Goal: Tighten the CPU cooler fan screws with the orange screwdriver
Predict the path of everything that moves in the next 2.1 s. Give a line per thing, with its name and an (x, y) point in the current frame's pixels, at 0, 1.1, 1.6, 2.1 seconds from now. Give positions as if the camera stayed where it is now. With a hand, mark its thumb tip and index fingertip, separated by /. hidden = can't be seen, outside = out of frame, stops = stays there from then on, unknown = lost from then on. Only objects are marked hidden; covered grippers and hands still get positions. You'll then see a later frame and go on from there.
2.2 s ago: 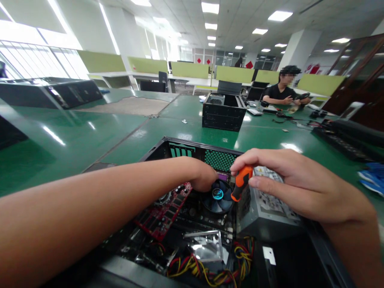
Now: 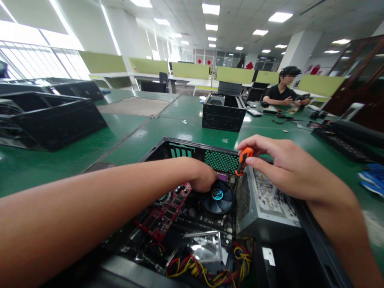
orange and black screwdriver: (243, 162) (242, 168) (240, 166) (238, 185)
right hand: (248, 159)/(236, 152) (241, 170)/(236, 164) (243, 164)/(231, 156) (246, 182)/(230, 178)

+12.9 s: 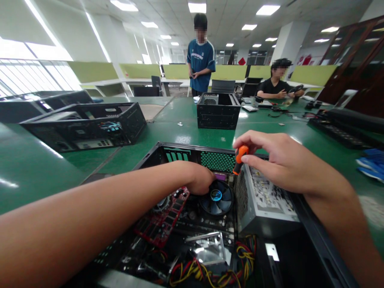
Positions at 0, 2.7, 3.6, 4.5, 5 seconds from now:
orange and black screwdriver: (240, 161) (241, 165) (238, 161) (236, 160) (236, 184)
right hand: (245, 158)/(236, 154) (250, 162)/(233, 153) (245, 156)/(230, 151) (242, 157)/(226, 147) (243, 177)/(226, 172)

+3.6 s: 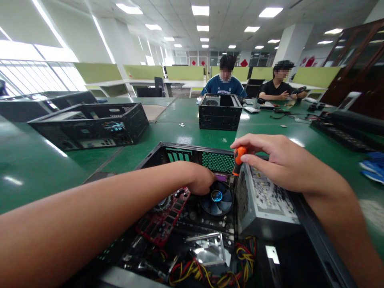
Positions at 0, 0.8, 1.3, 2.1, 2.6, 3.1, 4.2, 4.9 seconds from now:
orange and black screwdriver: (239, 162) (236, 161) (236, 184) (237, 190) (244, 158) (241, 161) (239, 162) (238, 183)
right hand: (245, 157)/(230, 152) (242, 158)/(226, 148) (243, 177)/(226, 172) (236, 194)/(240, 187) (253, 153)/(239, 147) (247, 156)/(233, 151) (244, 158)/(229, 153) (247, 179)/(230, 176)

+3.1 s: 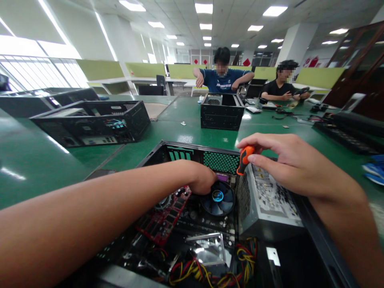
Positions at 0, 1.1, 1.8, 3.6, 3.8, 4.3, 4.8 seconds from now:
orange and black screwdriver: (244, 162) (242, 162) (241, 184) (247, 163) (247, 158) (243, 162) (244, 169)
right hand: (250, 156)/(236, 151) (247, 158)/(232, 152) (251, 180)/(233, 176) (257, 159)/(241, 152) (253, 153)/(242, 148) (251, 159)/(236, 153) (240, 172)/(246, 165)

